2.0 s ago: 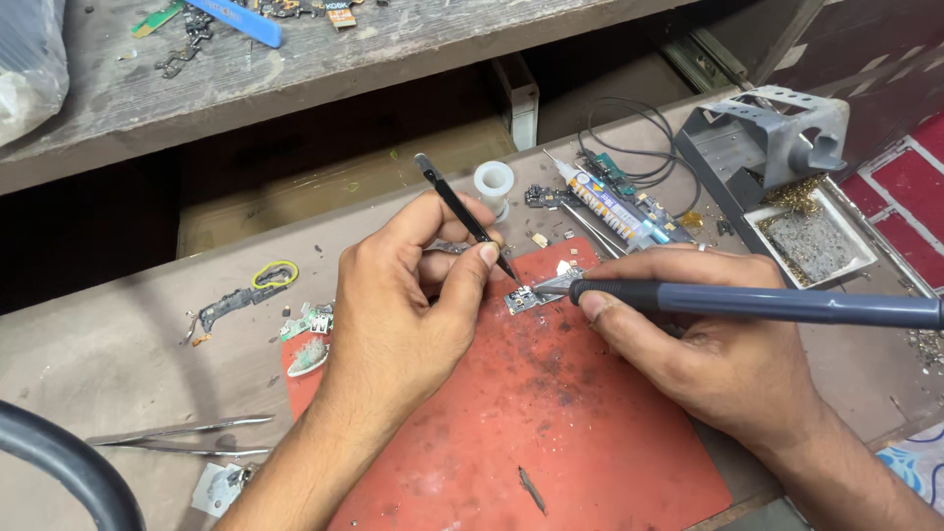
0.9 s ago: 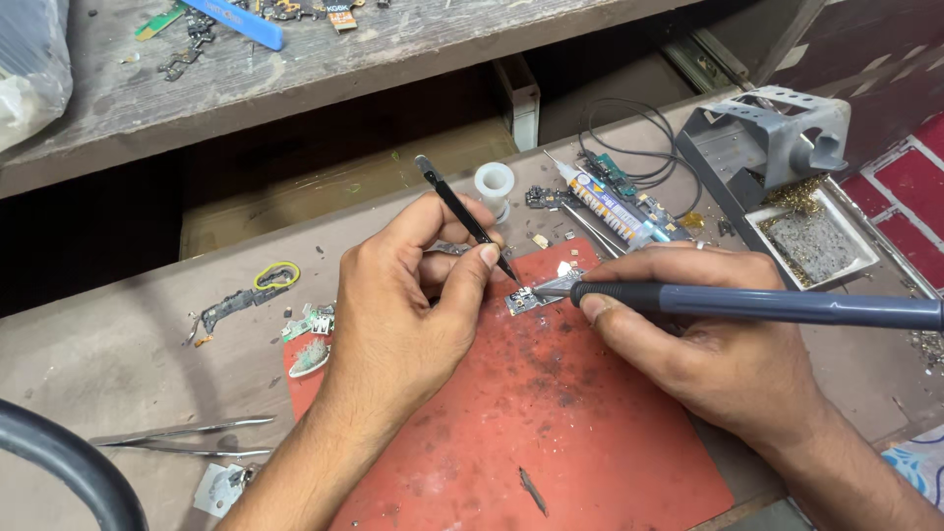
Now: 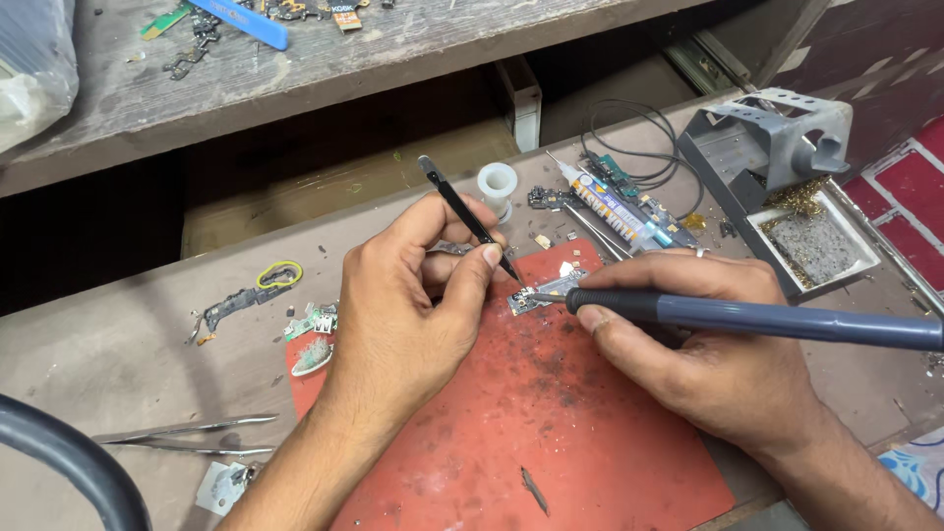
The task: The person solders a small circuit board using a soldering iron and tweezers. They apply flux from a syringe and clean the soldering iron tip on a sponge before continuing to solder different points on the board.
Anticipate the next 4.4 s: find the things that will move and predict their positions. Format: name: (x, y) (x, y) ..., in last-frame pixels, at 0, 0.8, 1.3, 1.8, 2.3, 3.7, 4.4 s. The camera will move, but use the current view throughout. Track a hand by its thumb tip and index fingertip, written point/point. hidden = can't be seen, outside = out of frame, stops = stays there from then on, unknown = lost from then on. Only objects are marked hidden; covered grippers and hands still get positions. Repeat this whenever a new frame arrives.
blue-grey soldering iron: (732, 317) (743, 301) (732, 305) (770, 281) (814, 222) outside outside
black tweezers: (470, 221) (471, 221) (470, 223) (454, 210) (456, 199) (783, 113) (810, 90)
left hand: (487, 253)/(488, 233) (487, 253)/(488, 224) (484, 258)/(488, 232) (477, 239)/(474, 209) (475, 234)/(479, 197) (798, 125)/(806, 94) (824, 112)/(832, 80)
right hand: (594, 317)/(591, 285) (603, 302)/(597, 270) (597, 311)/(597, 286) (620, 282)/(609, 259) (699, 214)/(677, 240) (875, 190)/(874, 167) (893, 186)/(901, 161)

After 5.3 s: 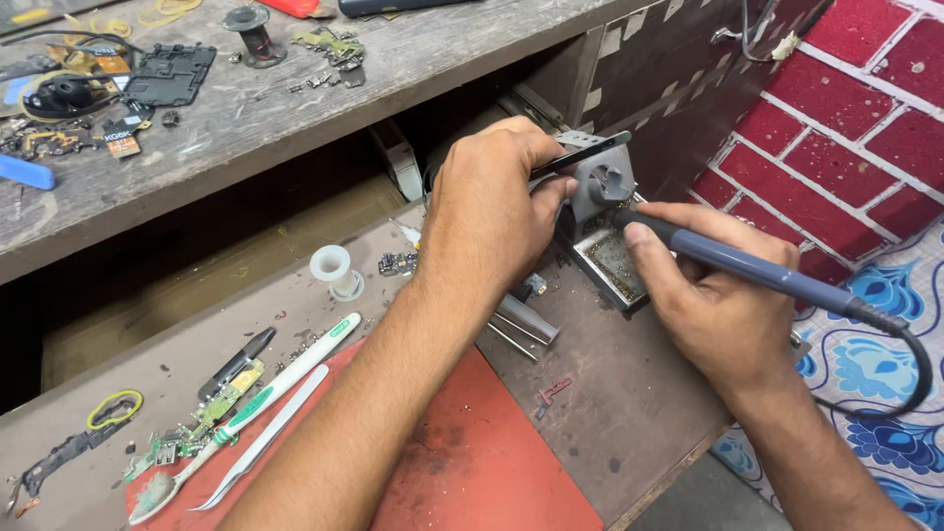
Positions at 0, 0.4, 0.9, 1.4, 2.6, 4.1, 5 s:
blue-grey soldering iron: (729, 260) (749, 266) (696, 272) (589, 281) (586, 296) stops
black tweezers: (552, 165) (554, 165) (286, 234) (279, 290) (319, 315) stops
white solder wire spool: (338, 273) (338, 273) (338, 273) (338, 283) (397, 298) (391, 301) (388, 302)
left hand: (568, 183)/(568, 154) (568, 182)/(570, 153) (327, 266)/(286, 203) (320, 312)/(305, 281) (370, 318)/(381, 281) stops
right hand: (640, 231)/(644, 207) (651, 241)/(647, 230) (617, 254)/(586, 242) (538, 267)/(514, 275) (522, 307)/(505, 294) stops

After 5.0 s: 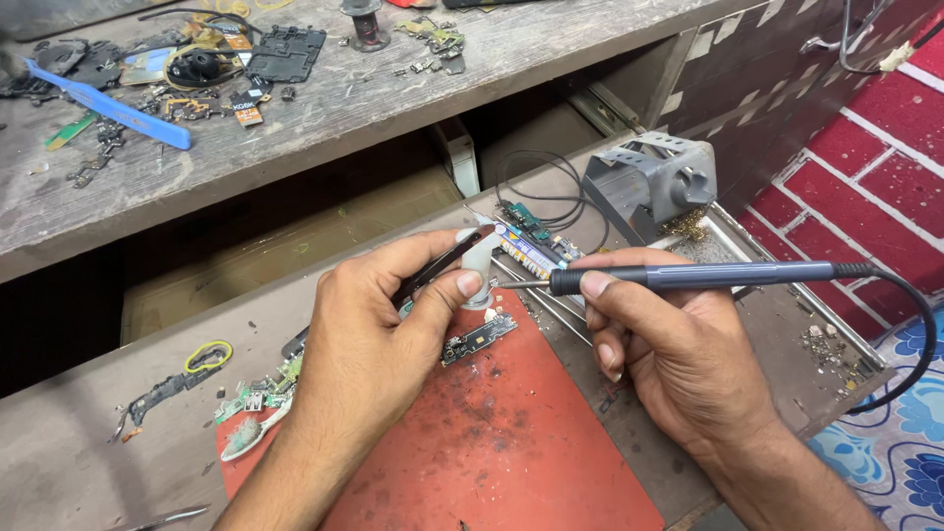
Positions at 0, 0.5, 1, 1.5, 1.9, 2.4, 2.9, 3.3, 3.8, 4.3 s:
blue-grey soldering iron: (671, 276) (671, 277) (671, 276) (671, 278) (682, 276) (720, 273) (806, 278) (830, 277) (815, 279) (754, 274)
black tweezers: (428, 273) (427, 273) (428, 273) (428, 273) (398, 254) (388, 253) (418, 231) (451, 206) (514, 159) (368, 271)
flux syringe: (538, 265) (538, 265) (538, 265) (538, 265) (538, 265) (538, 265) (538, 265) (563, 285) (537, 188) (422, 272)
white solder wire spool: (475, 268) (475, 270) (476, 269) (475, 269) (446, 247) (413, 252) stops
left hand: (471, 277)/(479, 246) (473, 276)/(477, 243) (471, 276)/(479, 247) (474, 275)/(482, 247) (438, 252)/(420, 180) (414, 263)/(399, 226) (489, 284)/(514, 245) (554, 277)/(578, 263) (520, 227)/(541, 72) (420, 296)/(383, 131)
right hand: (605, 283)/(587, 270) (604, 284)/(587, 270) (604, 284)/(584, 270) (604, 286)/(584, 272) (615, 282)/(597, 268) (649, 259)/(631, 250) (734, 232)/(714, 212) (778, 226)/(749, 208) (752, 228)/(726, 210) (690, 245)/(664, 224)

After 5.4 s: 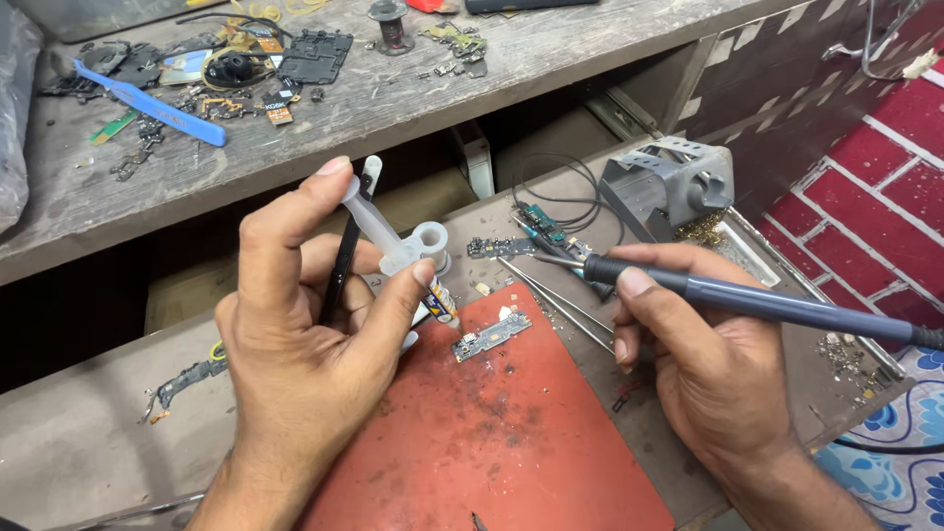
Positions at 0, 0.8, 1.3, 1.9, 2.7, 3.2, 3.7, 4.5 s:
blue-grey soldering iron: (723, 295) (871, 303) (836, 309) (667, 338) (634, 355) stops
black tweezers: (347, 248) hidden hidden (379, 315) (388, 325) stops
flux syringe: (406, 263) (593, 268) (542, 266) stops
left hand: (412, 271)/(332, 180) (546, 281)/(590, 251) (533, 266)/(539, 219) (397, 326)/(390, 319) (405, 330)/(398, 327) stops
right hand: (640, 284)/(617, 259) (809, 241)/(806, 205) (754, 261)/(745, 222) (551, 336)/(545, 310) (538, 363)/(535, 335) stops

